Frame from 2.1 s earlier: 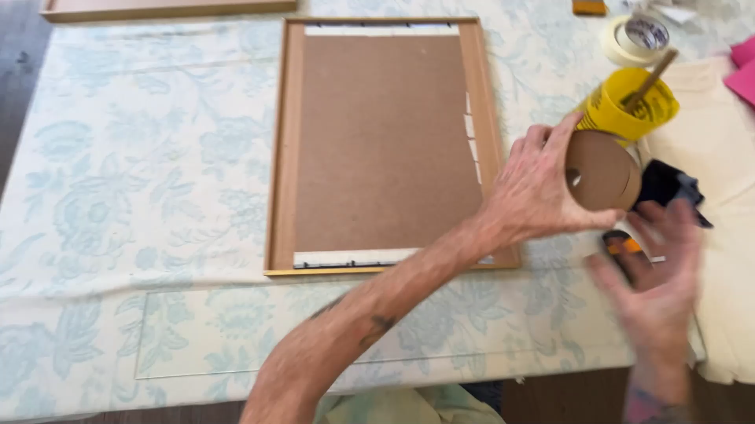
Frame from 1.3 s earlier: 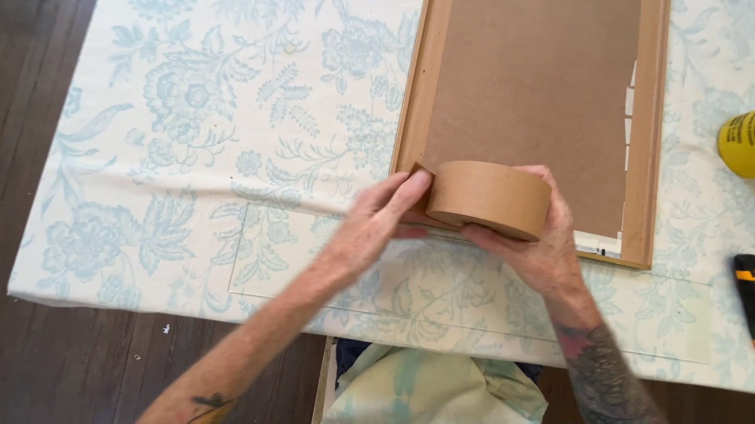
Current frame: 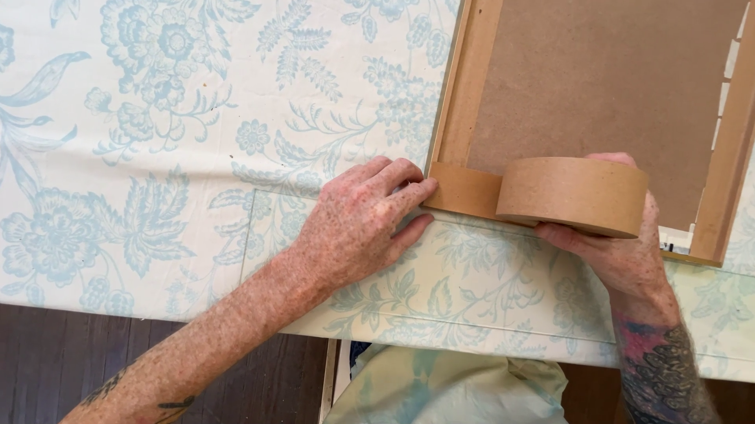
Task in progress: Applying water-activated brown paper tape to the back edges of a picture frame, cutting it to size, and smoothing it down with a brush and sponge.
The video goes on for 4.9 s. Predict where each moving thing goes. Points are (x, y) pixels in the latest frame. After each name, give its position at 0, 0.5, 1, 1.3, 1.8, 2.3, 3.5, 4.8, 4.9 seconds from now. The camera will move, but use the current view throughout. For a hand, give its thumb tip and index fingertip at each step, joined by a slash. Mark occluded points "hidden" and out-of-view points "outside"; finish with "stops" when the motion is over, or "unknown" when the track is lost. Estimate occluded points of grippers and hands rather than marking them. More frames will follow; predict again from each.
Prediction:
brown paper tape roll: (571, 197) (575, 197) (576, 195) (573, 198) outside outside outside outside outside
left hand: (429, 212)/(431, 185) (431, 192)/(426, 189) (418, 191)/(434, 185) (419, 194)/(438, 184) (435, 210)/(448, 192) (408, 203)/(423, 187) (393, 206)/(409, 187) (410, 198)/(436, 179) (386, 176)/(405, 144)
right hand: (543, 232)/(587, 166) (545, 233)/(590, 167) (545, 234)/(591, 167) (549, 233)/(592, 174) (741, 284)/outside outside outside outside outside

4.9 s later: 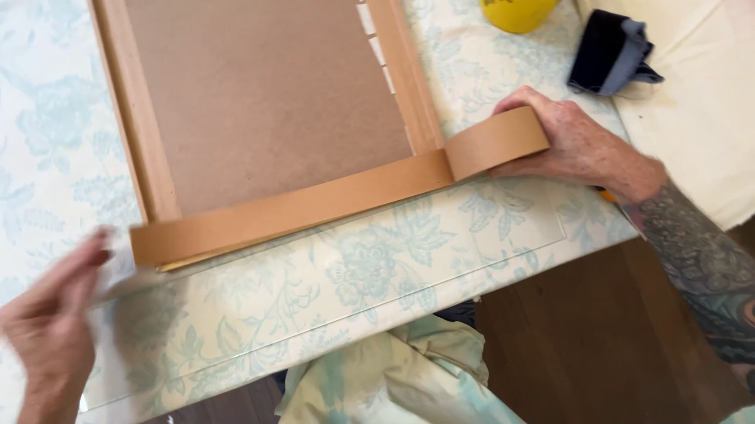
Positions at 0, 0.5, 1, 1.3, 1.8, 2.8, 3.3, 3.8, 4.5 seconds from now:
brown paper tape roll: (495, 143) (508, 138) (532, 124) (522, 102) (550, 73) stops
left hand: (99, 268)/(93, 239) (450, 179)/(446, 134) (453, 169)/(459, 184) (480, 230)/(481, 223) (528, 244)/(532, 235) (555, 116)/(556, 116) (540, 102)/(542, 107) (549, 112)/(547, 114) (547, 120)/(548, 113)
right hand: (496, 176)/(496, 122) (508, 161)/(509, 97) (543, 136)/(573, 81) (529, 99)/(551, 50) (624, 92)/(619, 50) (572, 119)/(567, 109) (572, 111)/(560, 100) (583, 127)/(580, 105) (569, 136)/(569, 122)

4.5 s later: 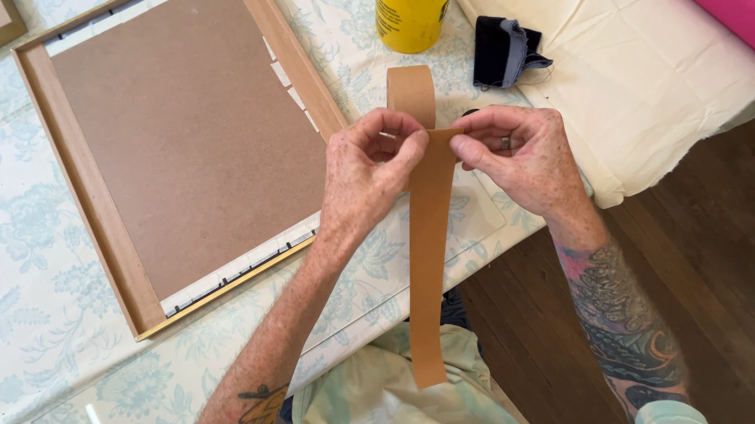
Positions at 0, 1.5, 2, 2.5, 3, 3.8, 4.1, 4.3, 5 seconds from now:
black and orange utility knife: (474, 115) (474, 115) (474, 115) (474, 115) (603, 120) (571, 115) (562, 103) (563, 104) (575, 106)
left hand: (423, 139)/(424, 132) (434, 156)/(432, 157) (441, 167)/(440, 170) (414, 171)/(415, 174) (400, 169)/(405, 153) (418, 166)/(411, 146) (438, 173)/(427, 145) (447, 166)/(441, 147) (450, 173)/(444, 158)
right hand: (453, 145)/(452, 133) (450, 161)/(451, 156) (464, 165)/(457, 163) (523, 144)/(520, 142) (547, 154)/(585, 110) (517, 137)/(524, 107) (512, 118)/(518, 94) (512, 121)/(520, 97) (524, 121)/(533, 95)

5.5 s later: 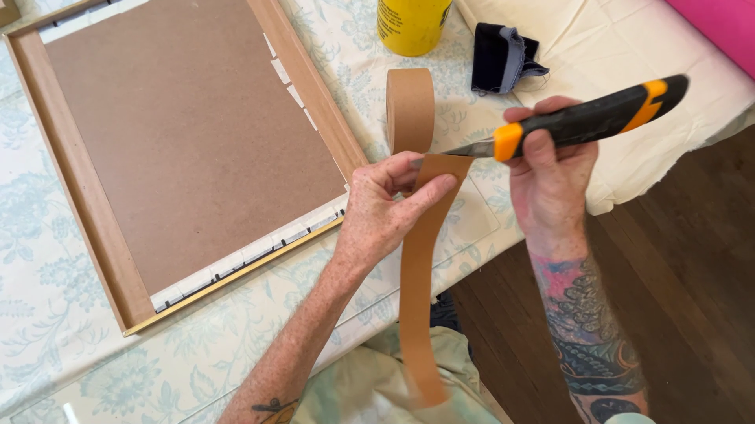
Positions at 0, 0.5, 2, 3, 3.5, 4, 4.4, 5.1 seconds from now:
brown paper tape roll: (410, 110) (410, 110) (377, 102) (382, 106) stops
brown paper tape strip: (419, 273) (425, 226) (327, 233) (238, 308) (310, 275) stops
black and orange utility knife: (584, 120) (536, 133) (497, 146) stops
black foam brush with wooden handle: hidden hidden hidden hidden outside outside outside (389, 185)
left hand: (454, 183)/(448, 170) (419, 113)/(423, 101) (191, 204)/(168, 193) (73, 374)/outside (446, 37)/outside (437, 46)/outside (433, 56)/outside (447, 33)/outside
right hand: (534, 131)/(546, 105) (515, 145)/(520, 125) (390, 90)/(398, 64) (349, 270)/(336, 261) outside outside outside unknown

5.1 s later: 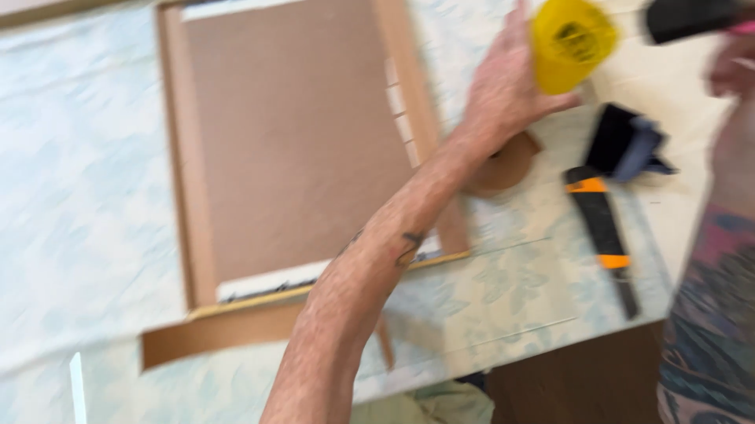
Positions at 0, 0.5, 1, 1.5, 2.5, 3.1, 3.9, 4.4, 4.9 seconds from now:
brown paper tape strip: (254, 329) (281, 322) (308, 334) (343, 327) (334, 324) (346, 324) (332, 336) (342, 328) (333, 332)
black foam brush with wooden handle: (511, 261) outside (366, 330) (301, 350) (369, 335) (491, 308) (286, 370) (481, 322) (378, 362)
left hand: (578, 103)/(531, 7) (166, 346)/(112, 311) (187, 371)/(174, 345) (207, 365)/(187, 353) (223, 364)/(223, 361) (221, 367)/(223, 357) (215, 369)/(211, 366) (231, 367)/(220, 354) (228, 366)/(219, 354)

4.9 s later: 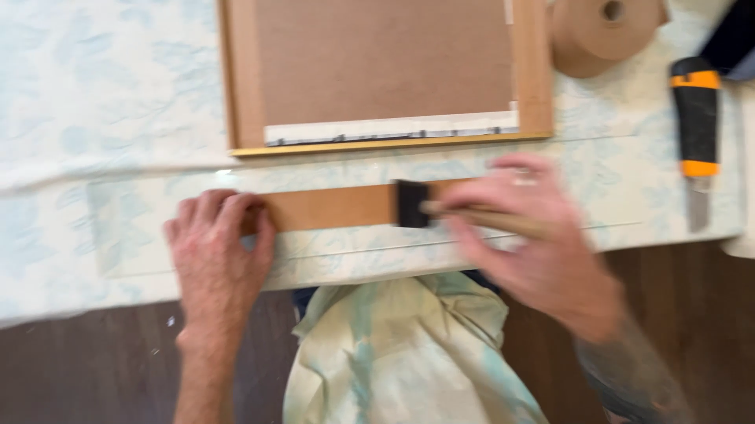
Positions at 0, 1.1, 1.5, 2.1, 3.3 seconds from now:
brown paper tape strip: (375, 205) (384, 207) (371, 220) (358, 208) (382, 204)
black foam brush with wooden handle: (454, 212) (585, 149) (304, 210) (153, 227) (253, 174)
left hand: (265, 216)/(256, 202) (374, 254)/(366, 257) (449, 260)/(392, 220) (443, 257)/(387, 230) (434, 258)/(385, 228)
right hand: (456, 223)/(453, 209) (578, 145)/(567, 137) (300, 228)/(316, 208) (152, 243)/(164, 215) (234, 194)/(247, 190)

